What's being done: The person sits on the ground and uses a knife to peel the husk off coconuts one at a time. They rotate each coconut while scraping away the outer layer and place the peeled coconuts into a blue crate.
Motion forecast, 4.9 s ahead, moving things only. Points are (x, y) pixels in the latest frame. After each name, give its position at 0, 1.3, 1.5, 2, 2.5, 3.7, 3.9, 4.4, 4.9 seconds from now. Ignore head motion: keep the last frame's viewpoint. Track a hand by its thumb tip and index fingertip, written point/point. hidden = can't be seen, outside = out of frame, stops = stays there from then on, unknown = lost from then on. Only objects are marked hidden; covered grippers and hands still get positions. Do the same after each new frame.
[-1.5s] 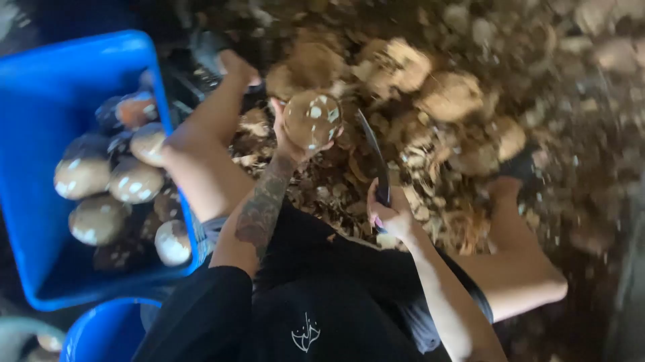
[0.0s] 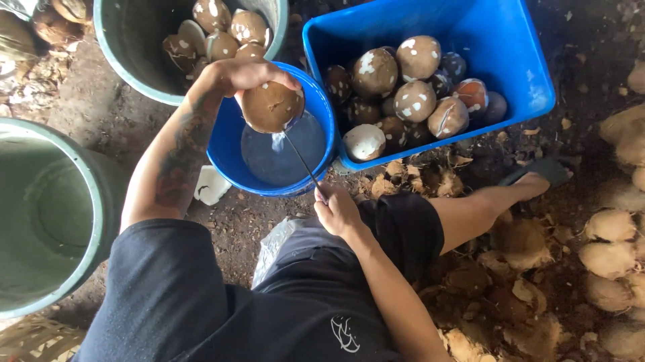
brown coconut with white patches: (272, 104) (281, 106) (281, 107) (279, 109) (366, 85) (450, 285) (460, 294) (455, 298) (455, 281)
large knife with dark handle: (305, 166) (318, 169) (317, 169) (318, 170) (442, 203) (434, 313) (442, 324) (441, 326) (447, 321)
left hand: (299, 85)/(295, 86) (317, 96)/(294, 79) (315, 96)/(296, 78) (315, 99)/(294, 77) (367, 41)/(380, 71) (478, 278)/(457, 284) (491, 274)/(472, 291) (483, 275)/(480, 289) (465, 267)/(466, 277)
right hand: (320, 199)/(322, 203) (328, 197)/(328, 200) (328, 196)/(328, 201) (327, 196)/(326, 202) (394, 222)/(396, 242) (413, 318)/(408, 310) (413, 334)/(417, 330) (414, 330)/(419, 327) (418, 326)/(421, 323)

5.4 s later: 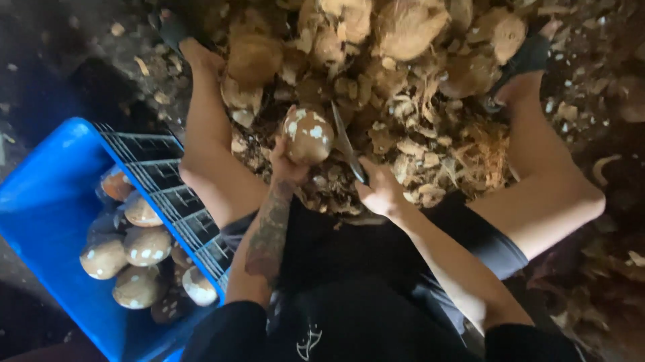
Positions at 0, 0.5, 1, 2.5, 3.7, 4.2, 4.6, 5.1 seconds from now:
brown coconut with white patches: (307, 136) (305, 136) (309, 135) (321, 143) (313, 144) (311, 147) (307, 139) (300, 143)
large knife with dark handle: (347, 147) (338, 151) (331, 169) (350, 148) (357, 145) (360, 138) (339, 176) (363, 193)
left hand: (273, 120)/(297, 113) (289, 122)/(305, 121) (293, 124)/(307, 123) (304, 127)/(316, 130) (289, 122)/(322, 127) (288, 124)/(322, 128) (287, 121)/(306, 131) (281, 121)/(301, 130)
right hand: (360, 185)/(356, 172) (352, 185)/(349, 168) (342, 193)/(342, 185) (357, 183)/(356, 182) (363, 180)/(363, 167) (365, 173)/(364, 163) (346, 184)/(348, 192) (347, 207)/(350, 210)

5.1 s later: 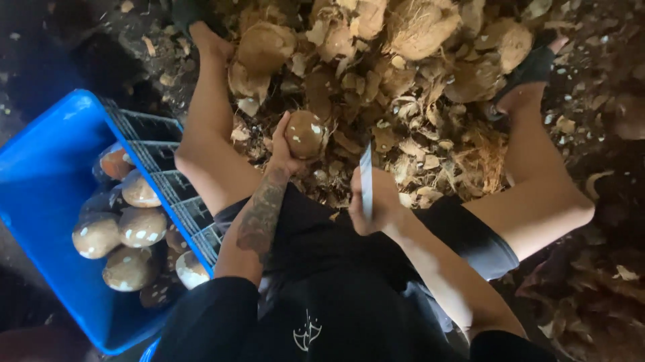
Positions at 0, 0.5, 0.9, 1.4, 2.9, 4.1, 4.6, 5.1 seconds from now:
large knife with dark handle: (367, 183) (345, 170) (339, 144) (338, 148) (339, 158) (350, 139) (365, 151) (349, 154)
left hand: (288, 110)/(306, 122) (288, 108)/(299, 117) (281, 106)/(303, 109) (286, 108)/(305, 108) (275, 107)/(302, 105) (288, 114)/(309, 115) (266, 109)/(293, 101) (299, 118)/(305, 121)
right hand: (350, 195)/(353, 200) (351, 199)/(346, 184) (352, 182)/(350, 162) (349, 184)/(346, 179) (347, 207)/(341, 212) (355, 177)/(352, 171) (362, 174)/(360, 179) (353, 176)/(355, 186)

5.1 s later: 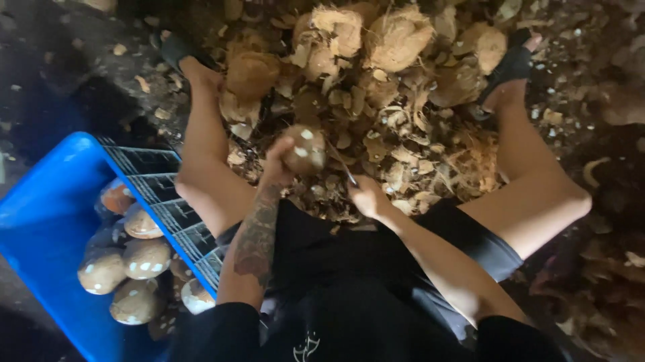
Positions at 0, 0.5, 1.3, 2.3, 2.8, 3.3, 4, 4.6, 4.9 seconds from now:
brown coconut with white patches: (303, 148) (300, 141) (303, 146) (300, 140) (301, 137) (297, 134) (296, 134) (299, 139) (291, 145)
large knife with dark handle: (343, 166) (338, 165) (351, 157) (364, 175) (380, 169) (350, 140) (383, 206) (383, 200) (345, 157)
left hand: (291, 136)/(297, 138) (272, 126)/(292, 120) (270, 141)/(293, 117) (276, 126)/(289, 126) (279, 126)/(297, 126) (271, 126)/(288, 119) (274, 122)/(292, 122) (272, 124)/(292, 126) (250, 127)/(286, 116)
right hand: (348, 187)/(351, 197) (337, 203)/(341, 203) (349, 188)/(349, 192) (342, 202)/(342, 198) (344, 182)/(341, 181) (342, 184)/(345, 191) (338, 197)/(346, 203) (338, 182)/(339, 165) (345, 184)/(342, 178)

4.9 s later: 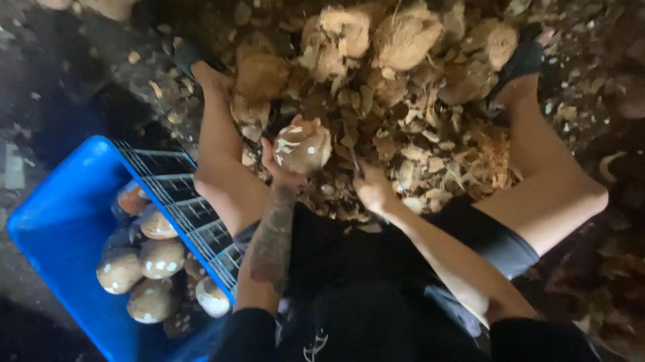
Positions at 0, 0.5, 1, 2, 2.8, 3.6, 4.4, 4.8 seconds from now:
brown coconut with white patches: (301, 148) (310, 147) (314, 144) (311, 147) (310, 146) (310, 142) (316, 144) (316, 146)
large knife with dark handle: (355, 159) (349, 160) (343, 161) (367, 182) (370, 159) (380, 143) (342, 169) (388, 135)
left hand: (261, 132)/(296, 119) (282, 132)/(306, 128) (305, 131)/(312, 124) (296, 127)/(279, 157) (282, 130)/(302, 130) (288, 125)/(309, 130) (299, 125)/(317, 131) (296, 129)/(316, 132)
right hand: (355, 185)/(353, 180) (366, 188)/(367, 193) (349, 192)/(349, 190) (360, 195)/(360, 199) (372, 186)/(374, 194) (359, 189)/(358, 193) (353, 186)/(353, 186) (370, 167)/(366, 157)

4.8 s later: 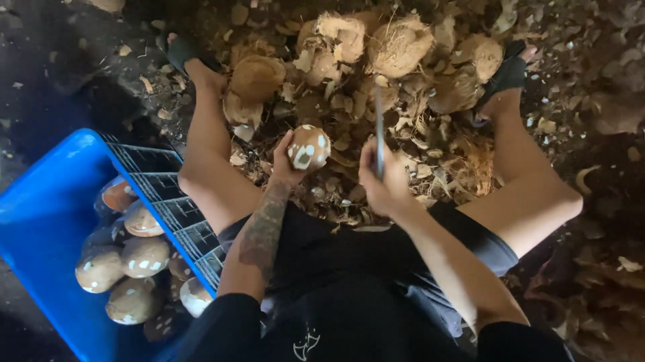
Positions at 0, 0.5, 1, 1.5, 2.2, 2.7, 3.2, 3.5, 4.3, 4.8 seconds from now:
brown coconut with white patches: (308, 148) (308, 142) (303, 150) (303, 147) (300, 149) (302, 147) (305, 146) (303, 143) (289, 135) (290, 137)
large knife with dark handle: (380, 139) (339, 157) (351, 165) (347, 177) (353, 158) (353, 178) (338, 168) (334, 158) (333, 152) (358, 149)
left hand: (290, 130)/(309, 134) (288, 125)/(308, 128) (278, 130)/(299, 129) (280, 128)/(299, 127) (265, 133)/(298, 126) (277, 129)/(297, 125) (286, 127)/(303, 127) (278, 126)/(300, 124) (261, 133)/(279, 121) (258, 135)/(296, 115)
right hand: (361, 170)/(358, 159) (342, 180)/(339, 190) (350, 191)/(348, 192) (346, 198)/(349, 199) (352, 182)/(347, 187) (350, 202)/(350, 201) (339, 188)/(339, 195) (338, 190)/(341, 176) (340, 189)/(342, 172) (354, 188)/(351, 186)

